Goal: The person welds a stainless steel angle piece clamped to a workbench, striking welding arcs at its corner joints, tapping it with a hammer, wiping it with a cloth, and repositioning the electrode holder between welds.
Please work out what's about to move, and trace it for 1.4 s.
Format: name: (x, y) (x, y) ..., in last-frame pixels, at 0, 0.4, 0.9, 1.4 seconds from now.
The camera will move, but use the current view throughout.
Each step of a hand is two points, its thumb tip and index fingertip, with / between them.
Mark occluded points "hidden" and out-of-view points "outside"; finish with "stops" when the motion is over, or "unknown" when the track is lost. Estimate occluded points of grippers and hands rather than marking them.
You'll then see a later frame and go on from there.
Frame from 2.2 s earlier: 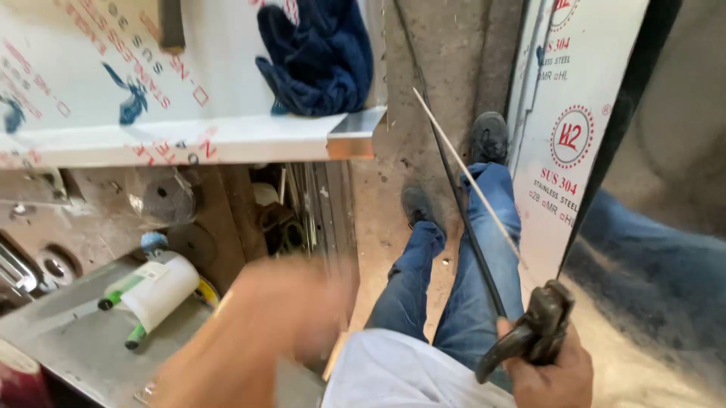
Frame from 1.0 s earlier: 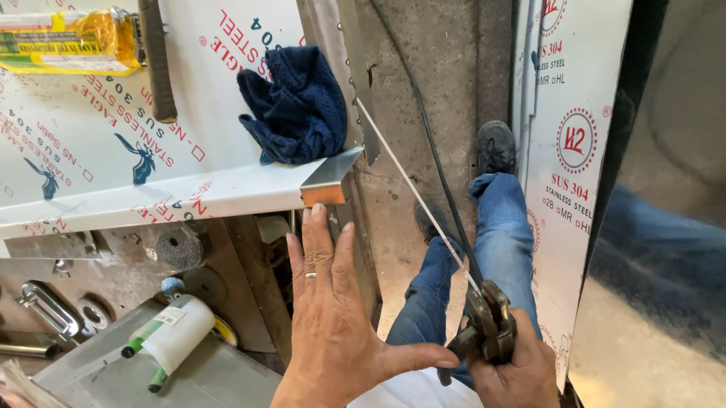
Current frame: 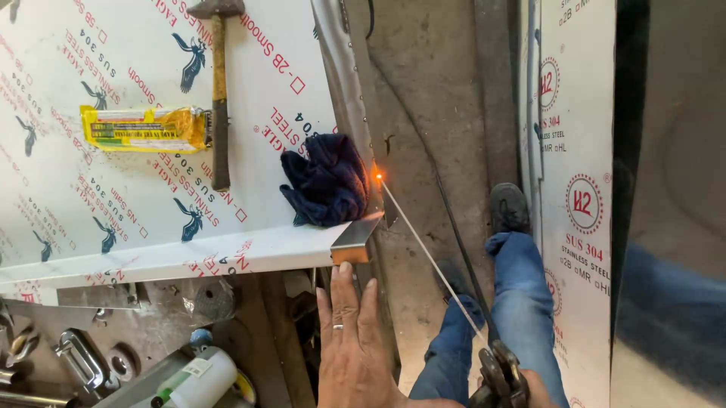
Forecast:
black electrode holder with welding rod: (501, 379) (496, 373) (530, 352) (538, 365)
left hand: (454, 399)/(358, 283) (430, 355)/(360, 278) (451, 391)/(356, 281) (451, 396)/(360, 278)
right hand: (509, 385)/(504, 369) (498, 384)/(502, 366) (494, 373)/(506, 370) (575, 374)/(585, 392)

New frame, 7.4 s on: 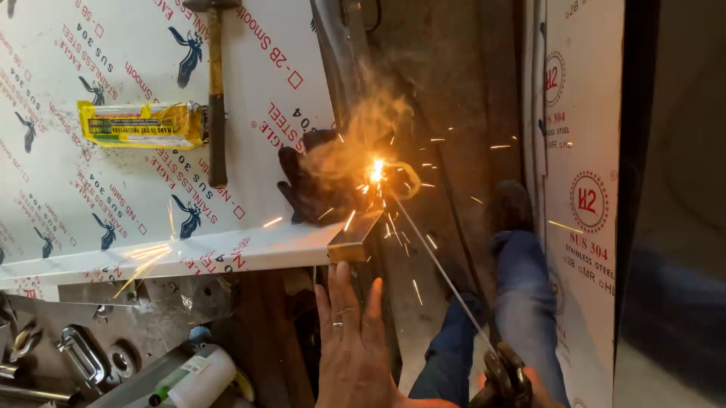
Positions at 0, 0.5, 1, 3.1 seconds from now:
left hand: (450, 392)/(365, 279) (439, 383)/(370, 283) (452, 398)/(366, 284) (454, 406)/(372, 289)

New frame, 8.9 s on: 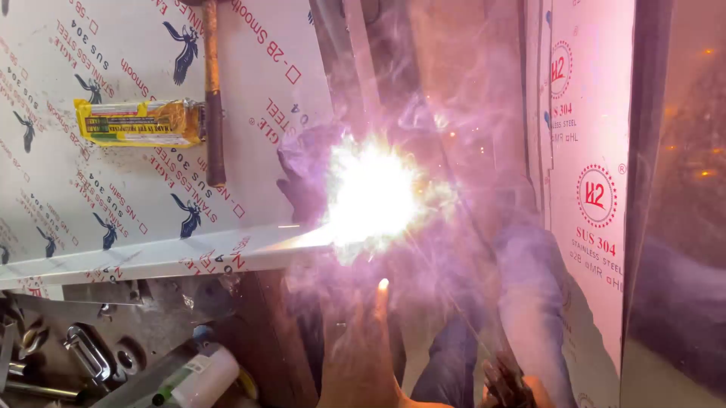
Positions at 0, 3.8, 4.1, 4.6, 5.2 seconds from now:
left hand: (446, 386)/(375, 279) (397, 339)/(379, 288) (424, 358)/(384, 289) (398, 337)/(385, 288) (326, 177)/(311, 145)

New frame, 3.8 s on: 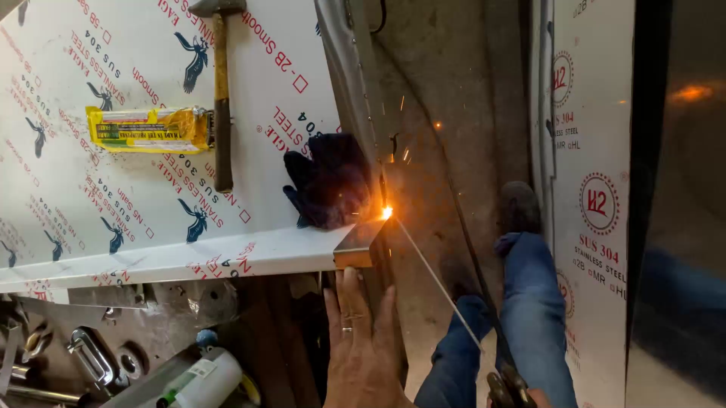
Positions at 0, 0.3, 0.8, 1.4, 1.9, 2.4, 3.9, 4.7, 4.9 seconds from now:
black electrode holder with welding rod: hidden hidden hidden (572, 399) (595, 386) (615, 353) (520, 279) (473, 285) (470, 286)
dark blue cloth: (329, 181) (329, 181) (329, 181) (329, 181) (334, 198) (308, 208) (285, 206) (335, 184) (319, 179)
left hand: (398, 338)/(381, 287) (425, 356)/(386, 287) (399, 335)/(387, 286) (329, 176)/(315, 145) (345, 178)/(333, 149) (319, 194)/(305, 195) (311, 229)/(334, 193) (344, 225)/(361, 222) (337, 189)/(348, 183)

